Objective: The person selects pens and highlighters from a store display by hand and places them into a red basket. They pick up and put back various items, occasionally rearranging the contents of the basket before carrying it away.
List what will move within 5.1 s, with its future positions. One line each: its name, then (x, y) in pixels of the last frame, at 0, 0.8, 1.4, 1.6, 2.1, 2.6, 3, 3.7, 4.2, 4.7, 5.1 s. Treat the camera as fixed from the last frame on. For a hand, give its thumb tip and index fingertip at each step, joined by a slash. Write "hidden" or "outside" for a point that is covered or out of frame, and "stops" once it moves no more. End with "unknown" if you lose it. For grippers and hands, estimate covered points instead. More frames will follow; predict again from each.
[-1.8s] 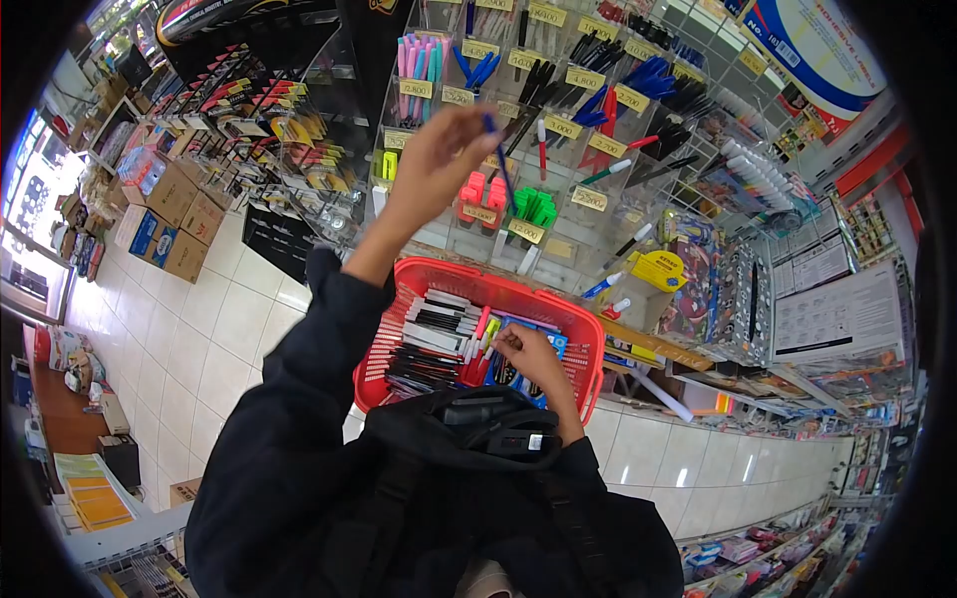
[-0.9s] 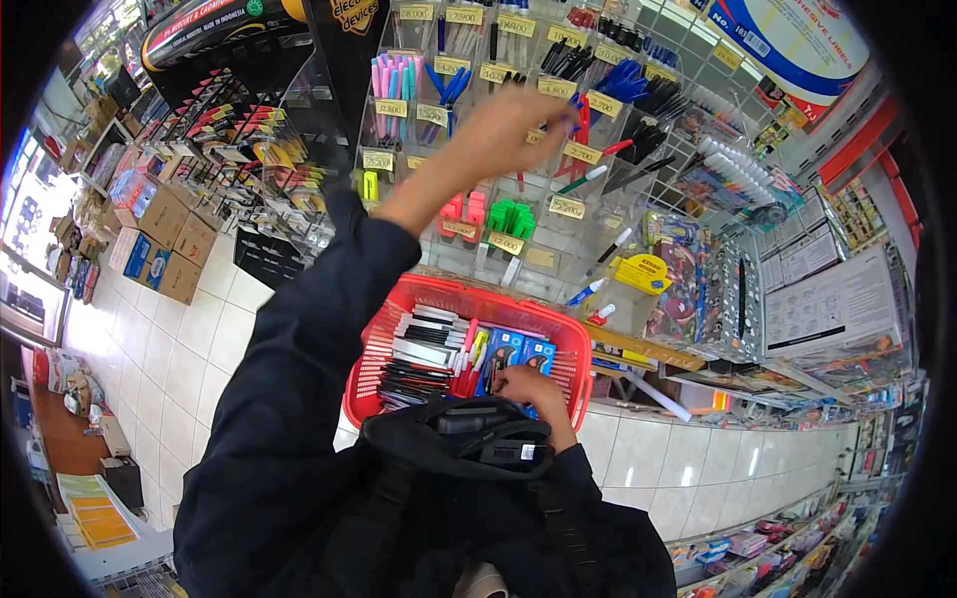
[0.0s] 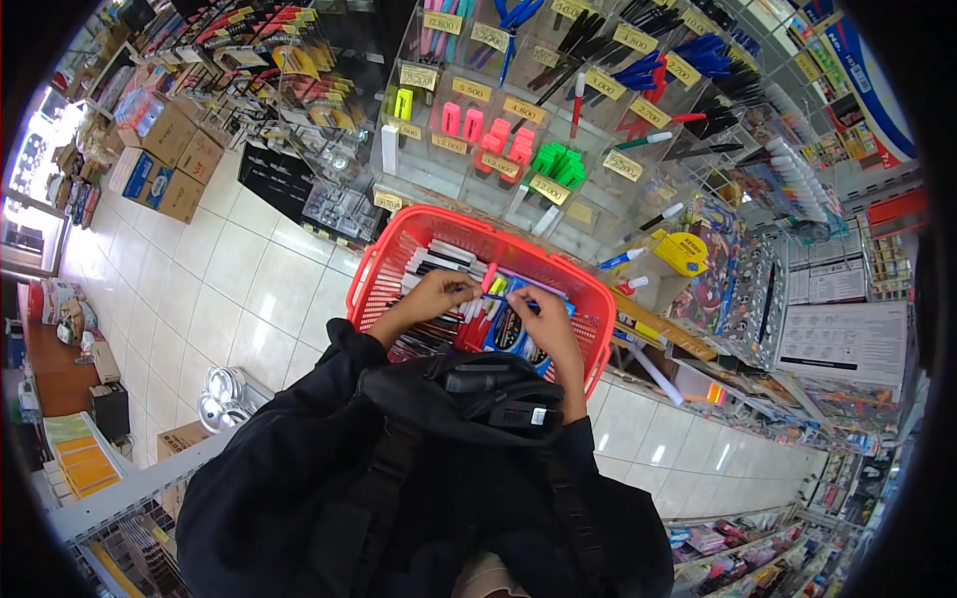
red plastic basket: (481, 302) (481, 302) (481, 302) (481, 302) (481, 302) (481, 302) (481, 302) (481, 314) stops
blue pen: (490, 296) (474, 269) (472, 269) (468, 260) (579, 38) (641, 62) hidden hidden hidden hidden hidden
left hand: (476, 295)/(480, 293) (448, 250)/(457, 241) (454, 255)/(461, 246) (448, 240)/(457, 230) (582, 25)/outside (644, 50)/(662, 31) (556, 90)/(570, 69) (371, 327)/(378, 292) (361, 333)/(370, 296) stops
right hand: (513, 300)/(514, 298) (500, 304)/(509, 292) (500, 304)/(506, 294) (497, 309)/(504, 302) (492, 336)/(503, 332) (497, 335)/(508, 335) (509, 323)/(514, 321) (583, 381)/(574, 369) (582, 386)/(575, 371) (587, 382)/(580, 365) (588, 386)/(571, 366)

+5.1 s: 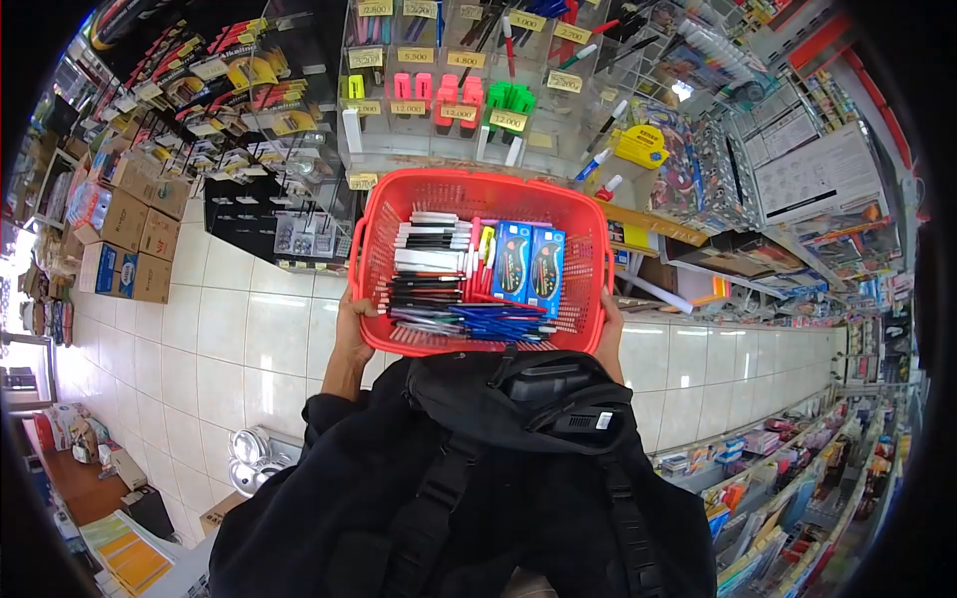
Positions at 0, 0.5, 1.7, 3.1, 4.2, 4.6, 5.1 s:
left hand: (372, 315)/(374, 270) (373, 315)/(374, 273) (494, 218)/(497, 211) (479, 203)/(482, 189) (478, 202)/(479, 192) (480, 203)/(481, 194) (486, 210)/(488, 201)
right hand: (605, 288)/(581, 277) (612, 285)/(586, 278) (542, 248)/(540, 247) (523, 267)/(520, 253) (528, 254)/(519, 251) stops

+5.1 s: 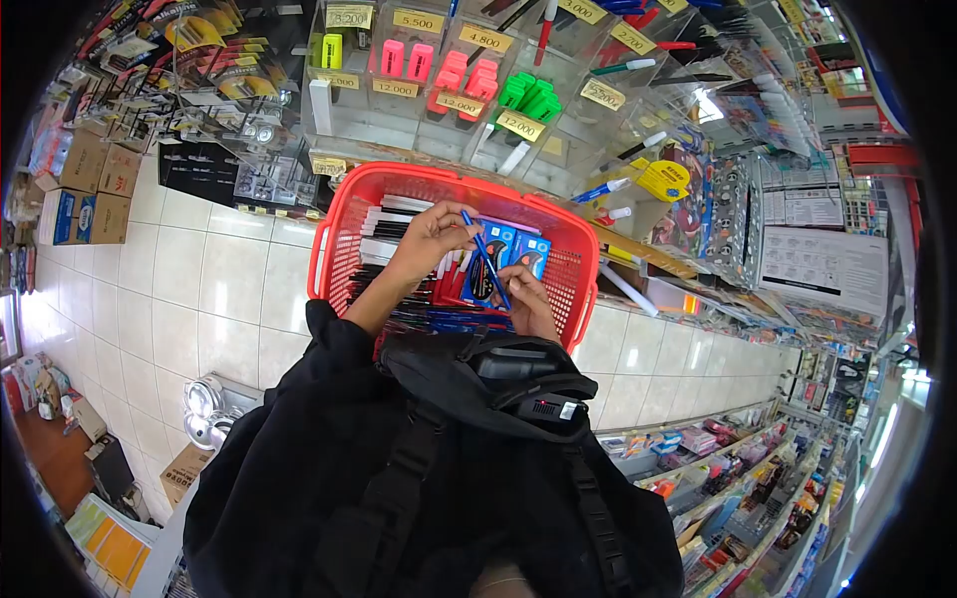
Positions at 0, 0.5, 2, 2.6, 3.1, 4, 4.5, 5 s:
blue pen: (486, 259) (492, 274) outside hidden hidden hidden hidden hidden
black pen: hidden hidden hidden hidden (449, 264) (473, 256) (496, 263) outside
left hand: (473, 229)/(476, 214) (494, 267)/(498, 256) (437, 285)/(430, 268) (415, 277)/(417, 269) (456, 244)/(454, 241) (460, 231)/(462, 236) (453, 280)/(441, 270) (411, 298)/(410, 278)
right hand: (512, 281)/(500, 272) (498, 284)/(494, 274) outside (498, 243)/(492, 236) (483, 271)/(474, 262) (486, 275)/(473, 266) (496, 259)/(510, 221) unknown

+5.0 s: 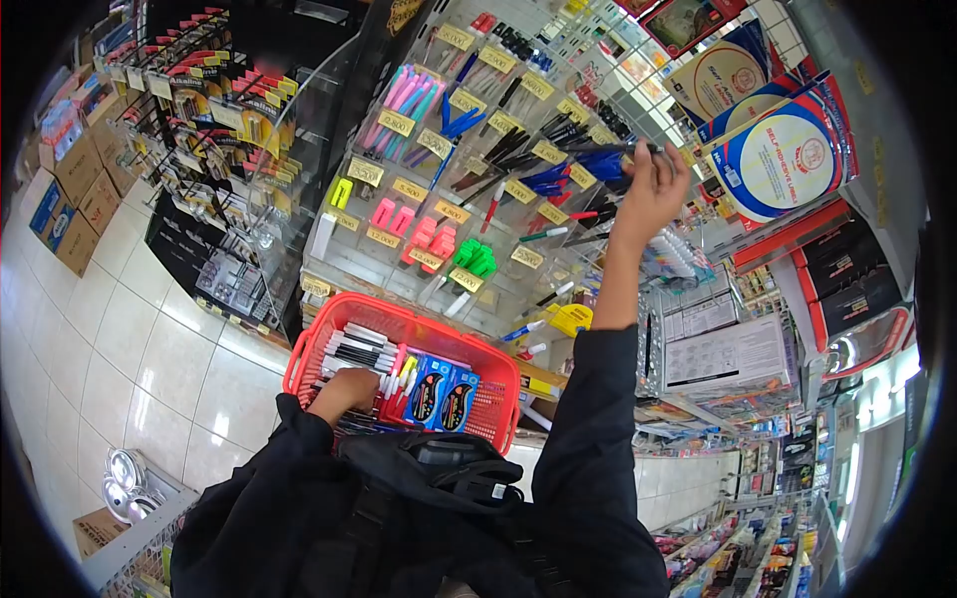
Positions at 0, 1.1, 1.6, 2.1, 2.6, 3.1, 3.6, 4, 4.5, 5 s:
black pen: (610, 148) (586, 130) (583, 138) hidden hidden hidden hidden hidden hidden hidden
black pen: hidden hidden hidden hidden hidden hidden hidden (379, 374) (404, 371) (413, 371)
left hand: (364, 410)/(364, 394) (373, 404)/(366, 391) (378, 403)/(370, 390) (361, 384)/(362, 374) (362, 390)/(367, 386) (367, 399)/(373, 394) (371, 402)/(377, 395) (380, 369)/(383, 366) (394, 334)/(399, 328) (401, 338)/(402, 329)
right hand: (641, 146)/(662, 144) (579, 132)/(586, 115) (585, 141)/(592, 129) (523, 199)/(522, 187) (410, 415)/(404, 412) (416, 407)/(410, 404) (416, 410)/(409, 407) (416, 405)/(410, 402) (421, 402)/(406, 397) (427, 403)/(414, 394)

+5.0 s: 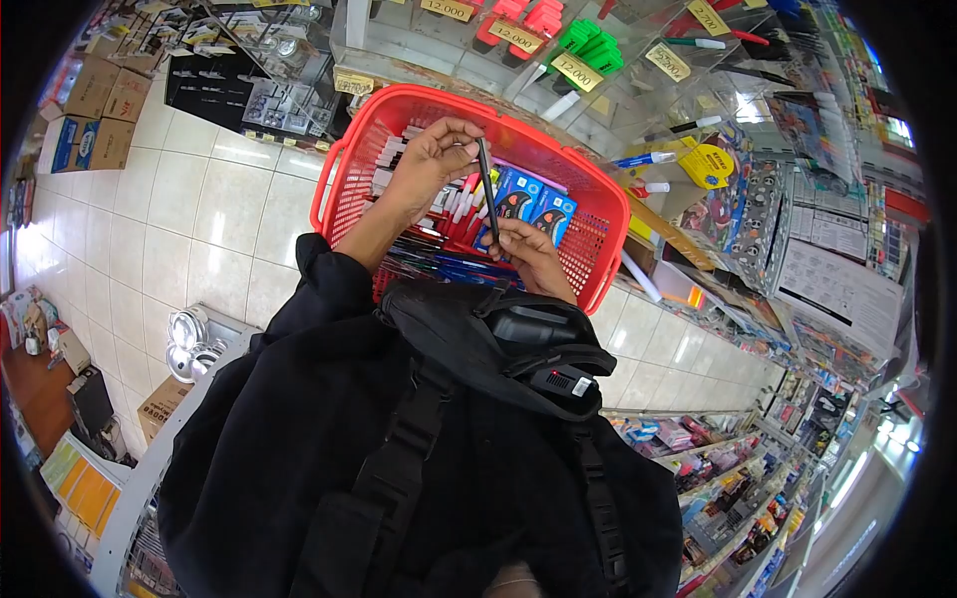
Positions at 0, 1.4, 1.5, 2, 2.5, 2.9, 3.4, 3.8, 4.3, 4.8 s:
black pen: (489, 193) (502, 200) (503, 201) (494, 203) (507, 222) hidden hidden hidden hidden hidden
red pen with black grip: hidden hidden hidden hidden hidden hidden hidden hidden (466, 178) (496, 203)
left hand: (474, 146)/(477, 133) (470, 160)/(473, 158) (472, 164)/(475, 162) (474, 159)/(479, 150) (496, 195)/(499, 189) (439, 217)/(431, 201) (422, 219)/(423, 205) (427, 209)/(429, 202) (474, 165)/(480, 150) (490, 175)/(502, 149)
right hand: (505, 237)/(489, 222) (528, 239)/(510, 220) (529, 239)/(511, 220) (514, 227)/(495, 221) (512, 226)/(515, 219) unknown

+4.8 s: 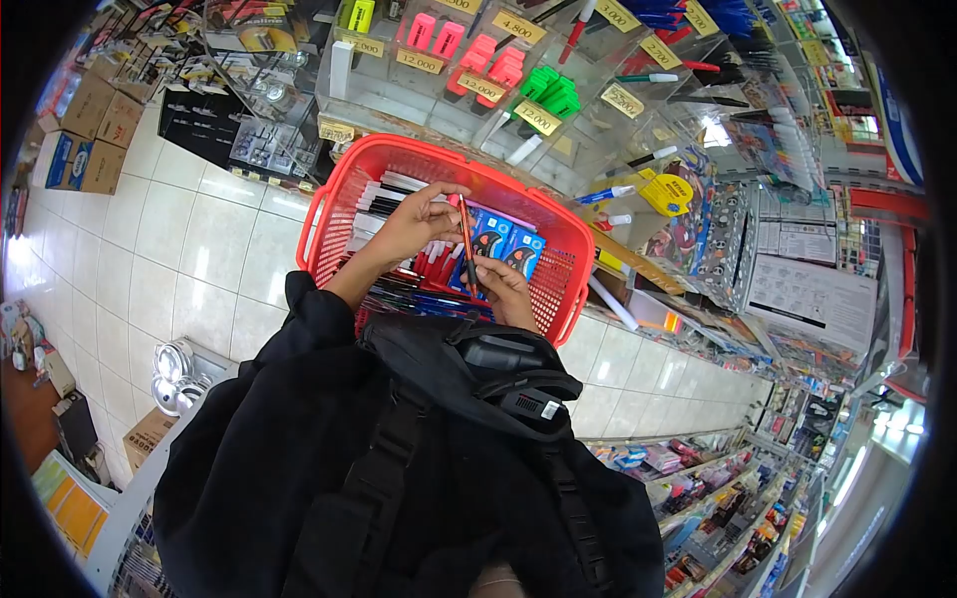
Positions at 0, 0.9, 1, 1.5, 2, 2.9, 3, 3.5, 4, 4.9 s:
red pen with black grip: (467, 244) (471, 270) (476, 265) (698, 156) (841, 156) hidden hidden hidden hidden hidden
left hand: (460, 217)/(471, 193) (467, 260)/(482, 243) (462, 255)/(471, 236) (408, 270)/(404, 253) (411, 280)/(402, 259) (404, 279)/(402, 260) (403, 279)/(403, 260) (402, 277)/(405, 266) stops
right hand: (483, 270)/(470, 260) (473, 271)/(472, 258) (478, 265)/(481, 240) (718, 152)/(750, 128) (849, 187)/(879, 187) unknown

